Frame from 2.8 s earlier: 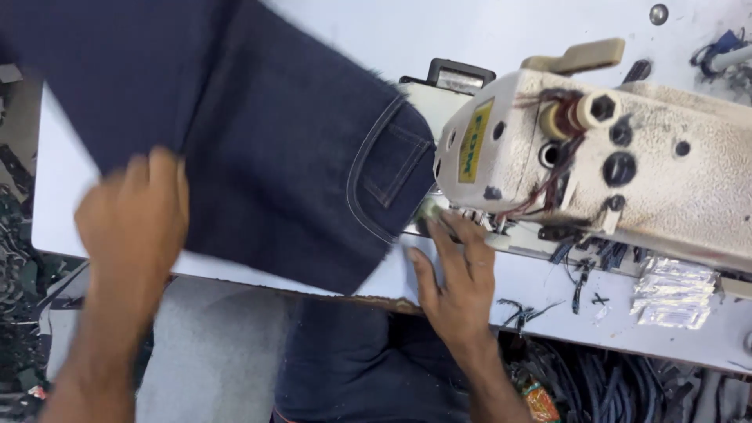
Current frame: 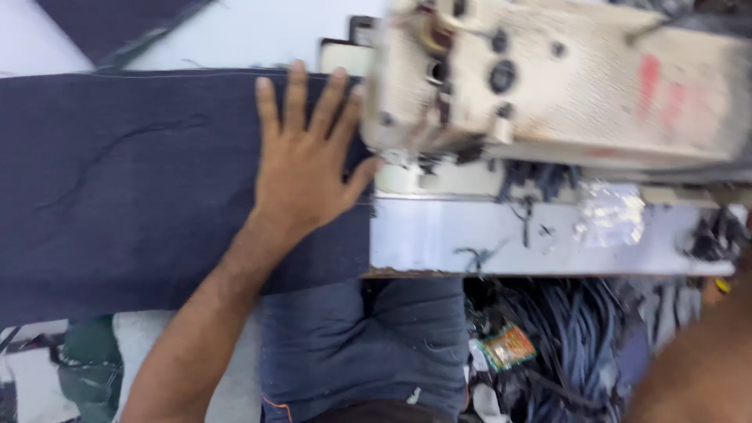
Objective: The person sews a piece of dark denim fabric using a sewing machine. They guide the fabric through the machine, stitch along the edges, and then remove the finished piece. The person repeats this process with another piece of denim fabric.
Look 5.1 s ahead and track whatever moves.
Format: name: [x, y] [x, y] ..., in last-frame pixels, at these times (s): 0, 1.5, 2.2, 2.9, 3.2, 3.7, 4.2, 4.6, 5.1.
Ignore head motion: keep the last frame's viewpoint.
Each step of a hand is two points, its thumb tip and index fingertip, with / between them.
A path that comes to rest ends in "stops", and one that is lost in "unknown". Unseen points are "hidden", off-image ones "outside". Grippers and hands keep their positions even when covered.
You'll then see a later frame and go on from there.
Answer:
dark denim panel with coin pocket: [176, 188] [218, 217] [147, 212] [140, 213] [138, 215] [144, 214] [145, 212] [141, 190] [133, 172]
small white label: hidden [525, 246] [395, 193] [384, 197] [380, 181] [381, 183] [374, 181] hidden hidden
left hand: [381, 163]/[358, 92] [391, 260]/[393, 229] [378, 215]/[388, 188] [354, 211]/[346, 199] [350, 214]/[340, 198] [348, 204]/[347, 176] [346, 207]/[355, 174] [350, 207]/[354, 168] [343, 189]/[342, 175]
right hand: [748, 33]/[751, 37] [553, 246]/[532, 247] [431, 205]/[421, 200] [373, 236]/[384, 205] [347, 235]/[354, 201] [338, 235]/[347, 195] [363, 252]/[364, 223] [355, 216]/[366, 178] [346, 217]/[361, 177]

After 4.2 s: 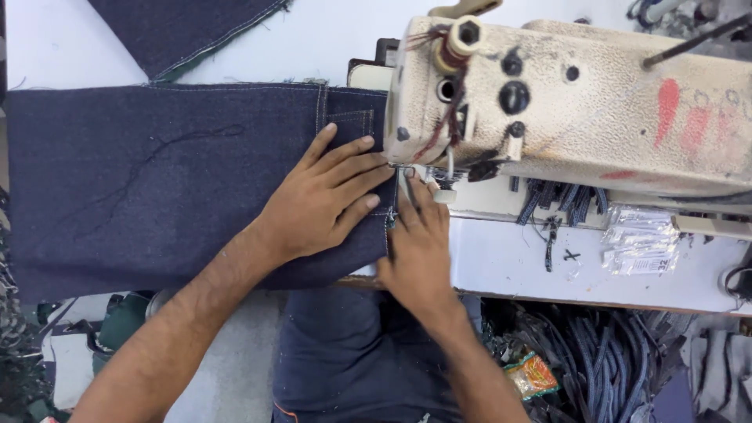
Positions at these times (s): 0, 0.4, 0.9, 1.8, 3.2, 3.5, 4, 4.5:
dark denim panel with coin pocket: [194, 188] [186, 159] [175, 147] [191, 150] [188, 157] [176, 167] [151, 164] [177, 146]
denim belt loop strip: hidden hidden hidden hidden [603, 223] [613, 201] [338, 162] [345, 144]
left hand: [375, 200]/[386, 170] [379, 201]/[386, 164] [374, 184]/[373, 170] [370, 180]/[382, 161] [366, 241]/[379, 211] [366, 248]/[379, 218] [351, 182]/[361, 153] [367, 163]/[371, 151]
right hand: [388, 249]/[391, 220] [383, 211]/[397, 175] [374, 211]/[392, 174] [392, 177]/[402, 168] [600, 208]/[607, 207] [611, 225]/[615, 224] [400, 175]/[386, 160] [396, 190]/[405, 170]

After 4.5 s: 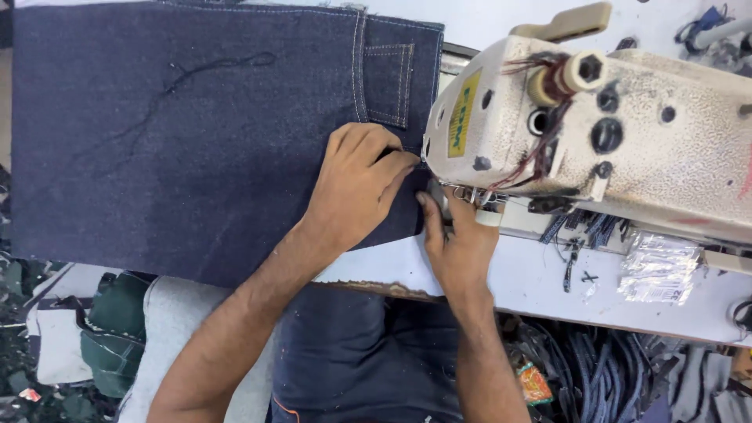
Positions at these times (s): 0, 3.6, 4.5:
dark denim panel with coin pocket: [217, 141] [397, 52] [397, 52]
dark denim panel with gold logo and green pocket lining: hidden outside [153, 79]
denim belt loop strip: [394, 154] [427, 59] [427, 59]
left hand: [404, 170]/[410, 159] [67, 388]/outside [177, 160]/[171, 107]
right hand: [427, 199]/[439, 180] [423, 262]/[431, 235] [255, 99]/[196, 73]

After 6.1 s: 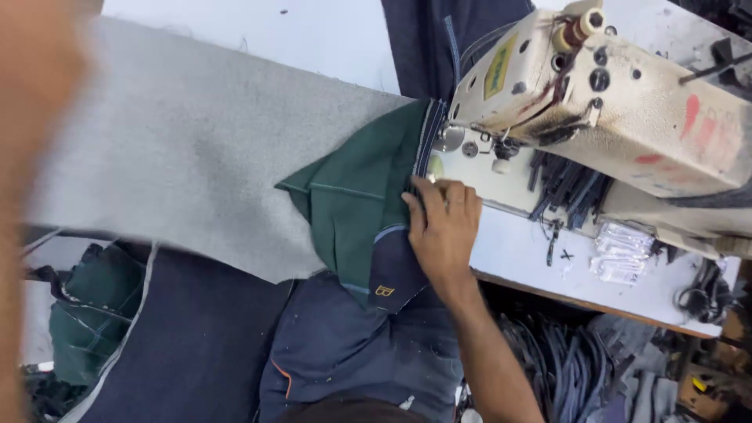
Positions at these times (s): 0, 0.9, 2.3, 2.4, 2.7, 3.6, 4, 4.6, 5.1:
dark denim panel with gold logo and green pocket lining: [253, 170] [236, 178] [105, 34] outside [168, 114] [189, 115] [191, 113] [188, 120] [186, 117]
left hand: [149, 59]/[142, 39] [245, 111]/[238, 105] unknown
right hand: [408, 196]/[417, 177] [424, 233]/[424, 219] [312, 67]/[301, 47] [312, 9]/outside [329, 106]/[296, 95] [307, 198]/[309, 160] [307, 199]/[310, 159] [310, 192]/[314, 150] [321, 196]/[326, 160]

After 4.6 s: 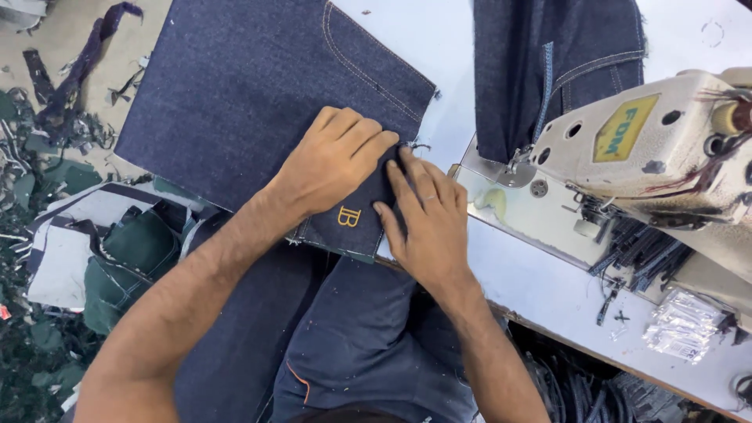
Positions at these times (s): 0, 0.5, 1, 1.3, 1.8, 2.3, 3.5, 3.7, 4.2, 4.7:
dark denim panel with gold logo and green pocket lining: [270, 112] [269, 108] [287, 106] [318, 116] [319, 125] [315, 130] [312, 126] [314, 125] [315, 100] [332, 98]
left hand: [378, 158]/[391, 134] [371, 163]/[388, 138] [367, 147]/[387, 127] [348, 234]/[364, 206] [342, 238]/[355, 217] [340, 239]/[353, 220] [344, 230]/[348, 217] [351, 229]/[350, 219] [440, 155]/[466, 137] [439, 154]/[468, 145]
right hand: [380, 206]/[394, 163] [391, 212]/[406, 177] [391, 156]/[419, 115] [394, 179]/[435, 139] [389, 180]/[431, 141] [385, 181]/[428, 140] [382, 184]/[420, 142] [382, 184]/[424, 141] [402, 186]/[433, 157] [432, 225]/[453, 196]

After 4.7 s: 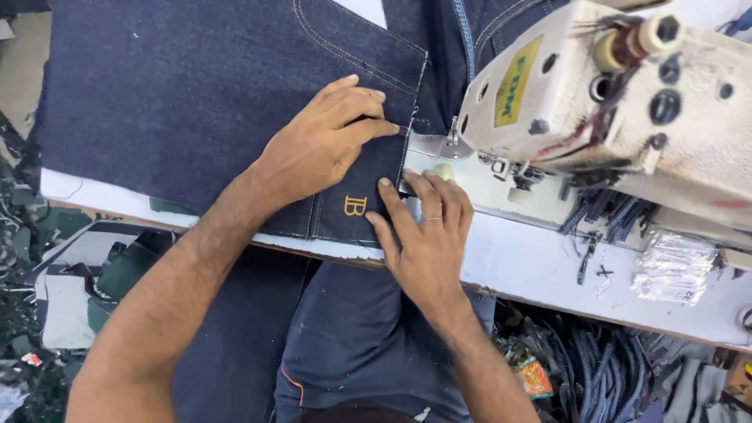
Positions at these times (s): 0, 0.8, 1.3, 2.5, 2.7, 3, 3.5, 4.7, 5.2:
dark denim panel with gold logo and green pocket lining: [223, 106] [240, 139] [241, 152] [244, 129] [237, 131] [240, 122] [236, 114] [233, 102] [256, 94]
denim belt loop strip: hidden hidden hidden hidden [587, 238] [469, 241] [424, 147] [408, 114] [407, 87]
left hand: [362, 141]/[391, 126] [411, 181]/[429, 150] [417, 171]/[425, 144] [368, 259]/[389, 237] [377, 263]/[400, 239] [428, 264]/[456, 235] [419, 145]/[426, 140] [412, 134]/[431, 103] [406, 220]/[416, 191]
right hand: [373, 218]/[385, 184] [414, 209]/[431, 170] [425, 191]/[438, 156] [553, 184]/[578, 169] [579, 203]/[591, 201] [478, 244]/[481, 236] [424, 181]/[442, 168] [423, 186]/[439, 162] [410, 244]/[421, 214]

